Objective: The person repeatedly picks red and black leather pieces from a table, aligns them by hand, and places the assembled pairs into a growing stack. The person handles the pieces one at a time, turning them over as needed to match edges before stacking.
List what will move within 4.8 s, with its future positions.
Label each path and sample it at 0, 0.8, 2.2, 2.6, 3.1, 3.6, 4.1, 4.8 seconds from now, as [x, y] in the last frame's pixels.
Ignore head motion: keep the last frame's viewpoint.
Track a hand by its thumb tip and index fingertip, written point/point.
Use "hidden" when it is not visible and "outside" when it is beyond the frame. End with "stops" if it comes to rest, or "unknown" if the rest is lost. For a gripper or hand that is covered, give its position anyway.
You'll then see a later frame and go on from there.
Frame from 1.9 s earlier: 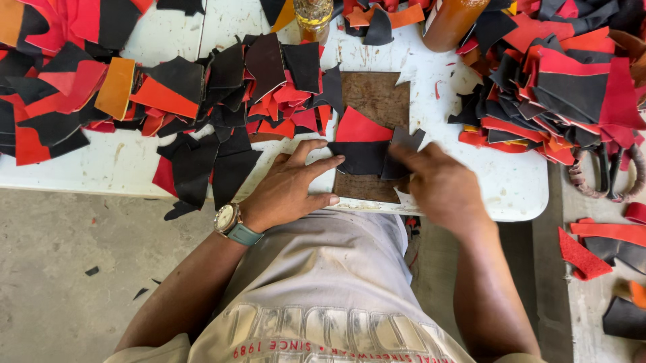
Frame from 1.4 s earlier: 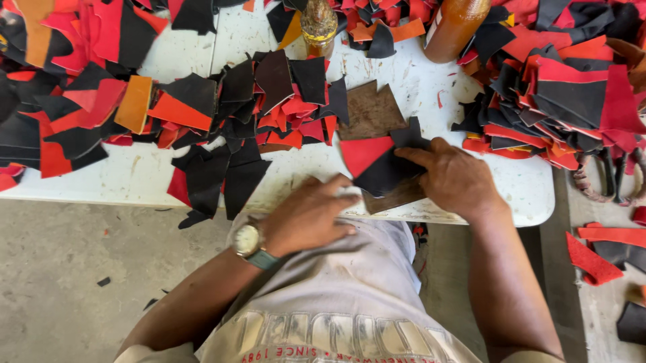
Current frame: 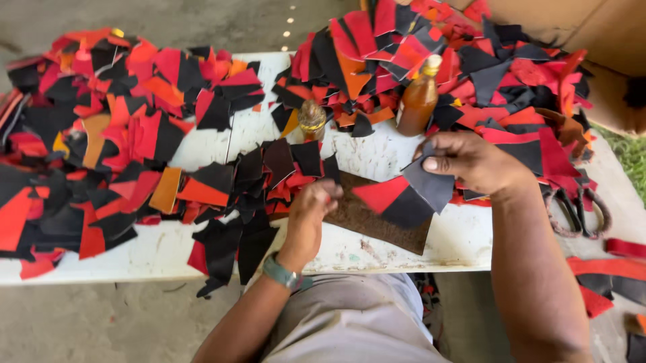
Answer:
red and black leather piece: [395, 202] [386, 228] [384, 239] [355, 234] [341, 260] [335, 265] [343, 268] [344, 269]
dark grey leather piece: [430, 179] [404, 185] [433, 235] [393, 220] [498, 139] [394, 239] [391, 250] [389, 253]
left hand: [325, 197]/[337, 195] [333, 186]/[389, 199] [401, 227]/[402, 211] [366, 235]/[351, 218] [357, 239]/[357, 234] [351, 251]/[353, 247] [360, 247]/[359, 243] [361, 249]/[360, 245]
right hand: [423, 166]/[415, 163] [407, 130]/[378, 154] [451, 234]/[459, 226] [387, 208]/[390, 199] [511, 103]/[524, 106] [389, 227]/[390, 216] [380, 242]/[381, 220] [378, 245]/[380, 223]

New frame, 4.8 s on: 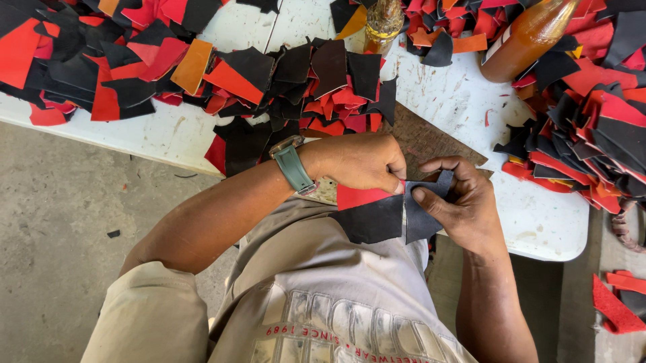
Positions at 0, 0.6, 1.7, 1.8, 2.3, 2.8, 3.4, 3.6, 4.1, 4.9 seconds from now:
red and black leather piece: [370, 209] [372, 208] [467, 62] [469, 73] [464, 49] [454, 62] [452, 70] [452, 70] [449, 65] [433, 83]
dark grey leather piece: [425, 206] [426, 206] [506, 123] [511, 127] [481, 130] [479, 129] [472, 135] [473, 137] [466, 136] [458, 138]
left hand: [396, 193]/[394, 188] [397, 192]/[393, 188] [473, 111]/[479, 77] [480, 114]/[485, 88] [463, 96]/[469, 73] [467, 103]/[464, 81] [468, 106]/[464, 87] [469, 109]/[463, 88] [471, 102]/[467, 84] [461, 110]/[448, 95]
right hand: [415, 194]/[426, 170] [414, 193]/[425, 169] [508, 133]/[534, 111] [491, 137]/[512, 114] [482, 129]/[484, 114] [474, 123]/[475, 122] [470, 126]/[469, 129] [474, 130]/[474, 130] [470, 126]/[466, 128] [456, 120]/[452, 129]

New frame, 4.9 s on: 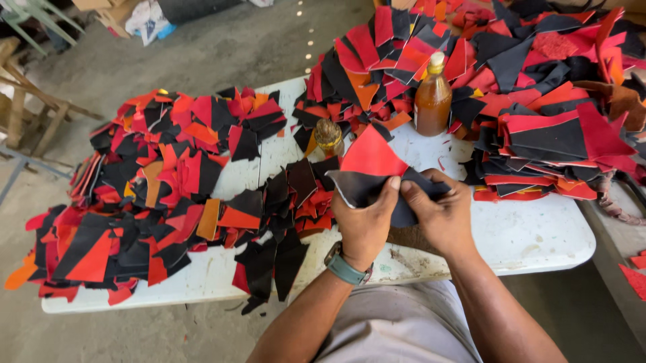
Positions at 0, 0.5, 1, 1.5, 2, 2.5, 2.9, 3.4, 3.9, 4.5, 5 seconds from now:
red and black leather piece: [367, 169] [357, 151] [364, 158] [363, 160] [363, 160] [358, 170] [358, 161] [360, 165] [364, 168] [368, 169] [366, 174]
dark grey leather piece: [415, 195] [411, 181] [413, 188] [412, 187] [412, 187] [410, 189] [409, 181] [413, 178] [417, 185] [418, 190] [415, 192]
left hand: [396, 179]/[383, 172] [377, 175]/[366, 150] [383, 179]/[364, 150] [383, 182]/[364, 155] [385, 182]/[365, 157] [382, 186]/[369, 172] [373, 185]/[366, 165] [381, 195]/[372, 179] [380, 198]/[372, 177] [379, 201]/[374, 180] [383, 204]/[372, 183]
right hand: [405, 183]/[408, 190] [399, 196]/[396, 184] [407, 189]/[402, 178] [402, 189]/[400, 181] [402, 188]/[399, 182] [392, 186]/[394, 186] [399, 201]/[397, 188] [402, 198]/[399, 188] [403, 201]/[402, 195] [402, 205]/[399, 186] [398, 206]/[394, 192]

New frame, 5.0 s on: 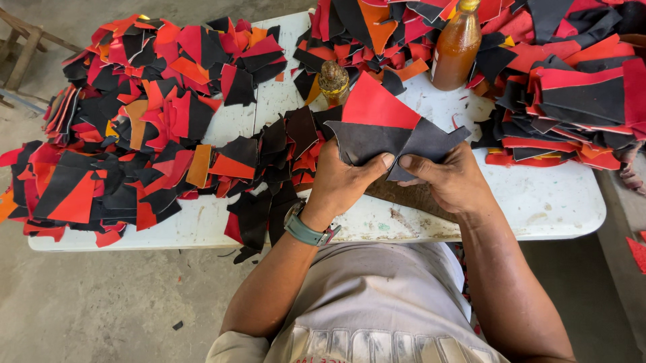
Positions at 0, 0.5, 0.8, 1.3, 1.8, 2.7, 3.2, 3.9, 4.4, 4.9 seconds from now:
red and black leather piece: [373, 123] [371, 126] [372, 124] [371, 124] [361, 133] [376, 136] [392, 168] stops
dark grey leather piece: [425, 146] [424, 145] [428, 140] [430, 142] [419, 146] [421, 156] [430, 168] [423, 167] stops
left hand: [389, 157]/[379, 134] [390, 157]/[382, 145] [391, 157]/[386, 148] [387, 161]/[385, 142] [383, 161]/[378, 161] [392, 155]/[386, 150] [385, 181]/[380, 163] [409, 183]/[408, 165] stops
right hand: [404, 161]/[401, 145] [404, 158]/[402, 152] [413, 169]/[411, 154] [410, 172]/[410, 157] [392, 165]/[391, 165] [399, 153]/[405, 161] [452, 154]/[451, 147] [421, 162]/[420, 162] [425, 159]/[427, 159] [425, 164]/[424, 163]

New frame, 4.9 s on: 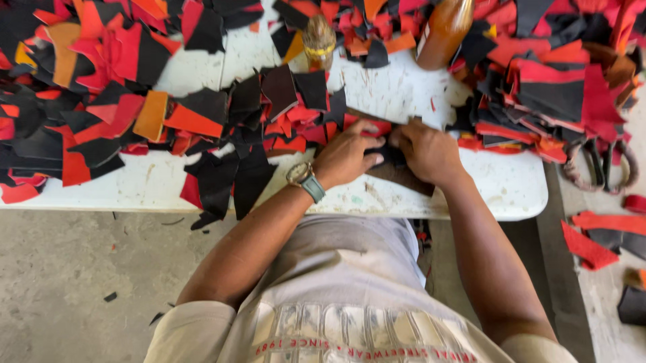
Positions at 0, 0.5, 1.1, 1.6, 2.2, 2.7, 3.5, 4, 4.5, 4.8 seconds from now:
red and black leather piece: [371, 139] [371, 139] [371, 139] [371, 139] [371, 139] [371, 139] [371, 139] [371, 139] [371, 136] [370, 111]
dark grey leather piece: [397, 146] [397, 146] [397, 146] [397, 146] [397, 146] [397, 146] [397, 146] [397, 146] [410, 139] [410, 65]
left hand: [381, 161]/[382, 142] [381, 162]/[383, 142] [379, 159]/[383, 144] [378, 162]/[382, 144] [378, 164]/[382, 147] [377, 164]/[380, 147] [375, 165]/[380, 148] [373, 166]/[377, 149] [371, 122]/[362, 111] [357, 101]/[356, 87]
right hand: [398, 142]/[397, 141] [400, 178]/[402, 155] [386, 153]/[389, 129] [392, 175]/[395, 146] [397, 183]/[394, 152] [402, 150]/[397, 151] [404, 173]/[400, 174] [390, 169]/[394, 143] [394, 185]/[418, 138] [393, 170]/[417, 127]

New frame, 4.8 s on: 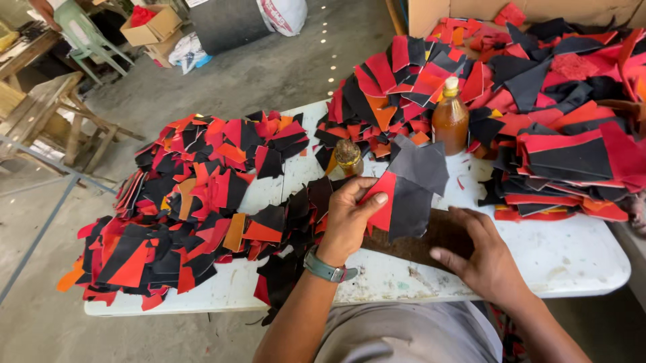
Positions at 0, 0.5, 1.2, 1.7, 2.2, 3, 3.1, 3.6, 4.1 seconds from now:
red and black leather piece: [397, 206] [407, 238] [422, 248] [418, 249] [418, 249] [433, 251] [436, 253] [431, 251] [508, 158]
dark grey leather piece: [420, 164] [426, 196] [423, 212] [428, 213] [428, 213] [445, 212] [449, 213] [444, 215] [583, 132]
brown notched template board: [416, 232] [416, 232] [416, 232] [416, 232] [416, 232] [432, 241] [436, 242] [429, 239] [437, 244]
left hand: [384, 198]/[382, 187] [383, 209]/[391, 208] [404, 234]/[394, 223] [391, 266]/[389, 248] [397, 271]/[397, 254] [395, 264]/[388, 252] [396, 264]/[389, 252] [382, 258]/[369, 236] [380, 258]/[370, 241]
right hand: [437, 253]/[451, 209] [433, 224]/[427, 197] [469, 212]/[467, 195] [446, 225]/[457, 208] [447, 234]/[458, 210] [470, 239]/[463, 210] [474, 241]/[468, 211] [467, 237]/[466, 212] [596, 155]/[617, 150]

